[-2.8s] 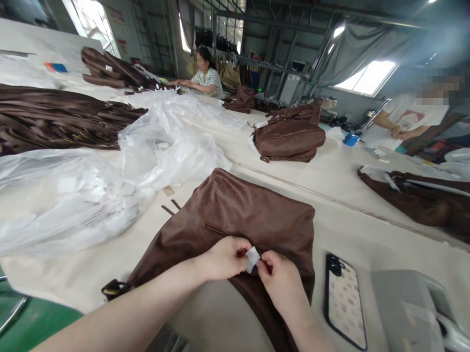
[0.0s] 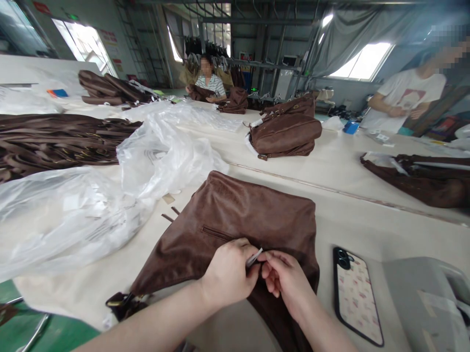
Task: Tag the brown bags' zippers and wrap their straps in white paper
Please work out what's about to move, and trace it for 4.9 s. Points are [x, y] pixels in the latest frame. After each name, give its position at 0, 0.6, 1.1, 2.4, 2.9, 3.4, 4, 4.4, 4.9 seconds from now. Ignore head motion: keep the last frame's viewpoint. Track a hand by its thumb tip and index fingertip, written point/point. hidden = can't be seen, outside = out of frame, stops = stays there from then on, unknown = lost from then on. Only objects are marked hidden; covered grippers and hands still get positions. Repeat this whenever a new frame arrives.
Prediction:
piece of clear tape: hidden hidden hidden hidden outside [306, 264] [258, 259] hidden hidden
left hand: [254, 264]/[260, 266] [252, 255]/[262, 261] [257, 261]/[266, 255] unknown
right hand: [264, 251]/[260, 259] [258, 255]/[258, 268] [265, 253]/[260, 264] outside outside [297, 274]/[292, 278] [256, 258]/[258, 269] [254, 263]/[252, 276] [264, 263]/[265, 273]

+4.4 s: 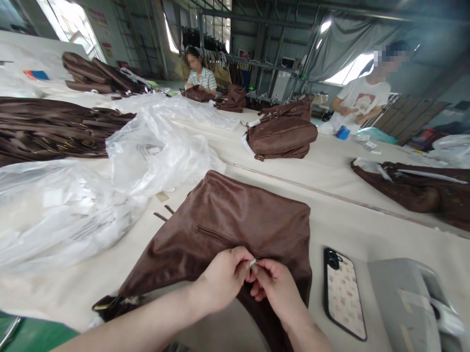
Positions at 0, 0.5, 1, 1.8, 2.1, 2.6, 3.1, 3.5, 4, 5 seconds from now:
small white paper tag: [252, 263] [256, 262] [254, 262] [253, 270] [249, 261] [258, 257] [267, 253] [268, 254] [252, 248] hidden
left hand: [248, 263]/[254, 272] [249, 270]/[259, 265] [253, 266]/[255, 273] [245, 253]/[252, 254] [254, 248]/[256, 254] [261, 253]/[260, 252] [264, 254]/[263, 253] [266, 252]/[262, 251] [253, 224]/[254, 195] [245, 215]/[245, 192]
right hand: [250, 263]/[248, 276] [260, 264]/[260, 274] [262, 263]/[262, 279] [252, 269]/[249, 281] [253, 271]/[247, 274] [268, 268]/[262, 272] [274, 254]/[274, 260] [270, 268]/[267, 270] [265, 270]/[262, 267] [257, 253]/[252, 255]

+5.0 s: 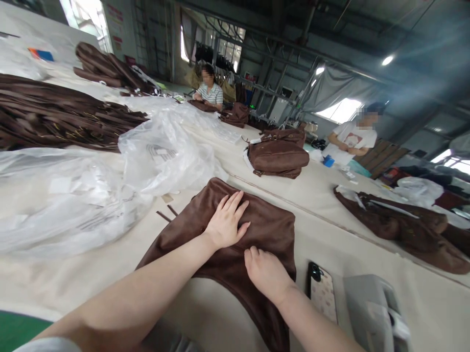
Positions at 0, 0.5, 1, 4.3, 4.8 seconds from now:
brown leather shoulder bag: [234, 242] [240, 226] [247, 232] hidden hidden
left hand: [250, 224]/[251, 204] [251, 229]/[249, 204] [245, 207]/[243, 199] unknown

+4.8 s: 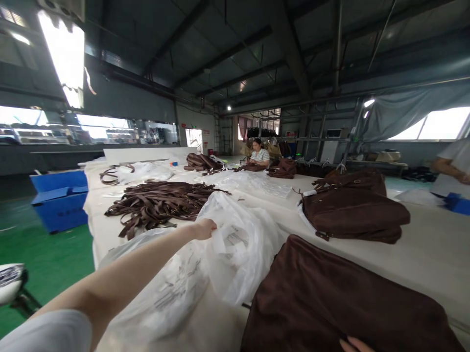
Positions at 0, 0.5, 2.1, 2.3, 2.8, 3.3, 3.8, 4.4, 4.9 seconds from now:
brown leather shoulder bag: hidden [357, 325] outside outside outside outside outside outside outside
long white paper sleeve: hidden [218, 228] outside outside outside hidden outside hidden outside
left hand: [220, 234]/[216, 233] [232, 238]/[235, 244] outside outside outside outside outside outside outside

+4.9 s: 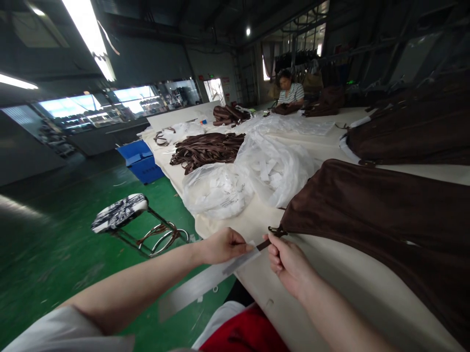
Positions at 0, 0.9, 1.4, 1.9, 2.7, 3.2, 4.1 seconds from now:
brown leather shoulder bag: [382, 225] [401, 228] [402, 228] [402, 227] [402, 225] [403, 226] [385, 224]
long white paper sleeve: [208, 281] [221, 277] [224, 272] [235, 267] [249, 272] [294, 254] [289, 263]
long white paper sleeve: hidden [318, 278] hidden hidden [302, 268] hidden hidden
left hand: [255, 248]/[233, 253] [273, 247]/[252, 248] [274, 244]/[255, 243] [278, 236]/[262, 243] [275, 241]/[259, 248] [289, 233]/[287, 236] [263, 223]/[259, 232]
right hand: [268, 232]/[263, 238] [282, 230]/[290, 240] [283, 227]/[291, 233] unknown

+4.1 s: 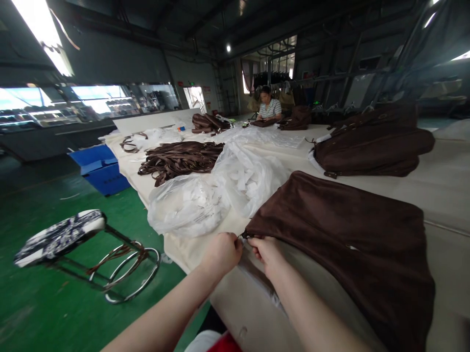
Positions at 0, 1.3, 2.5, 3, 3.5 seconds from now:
left hand: [238, 240]/[235, 250] [244, 255]/[247, 244] [243, 234]/[243, 244] [244, 233]/[245, 243] [244, 236]/[246, 238]

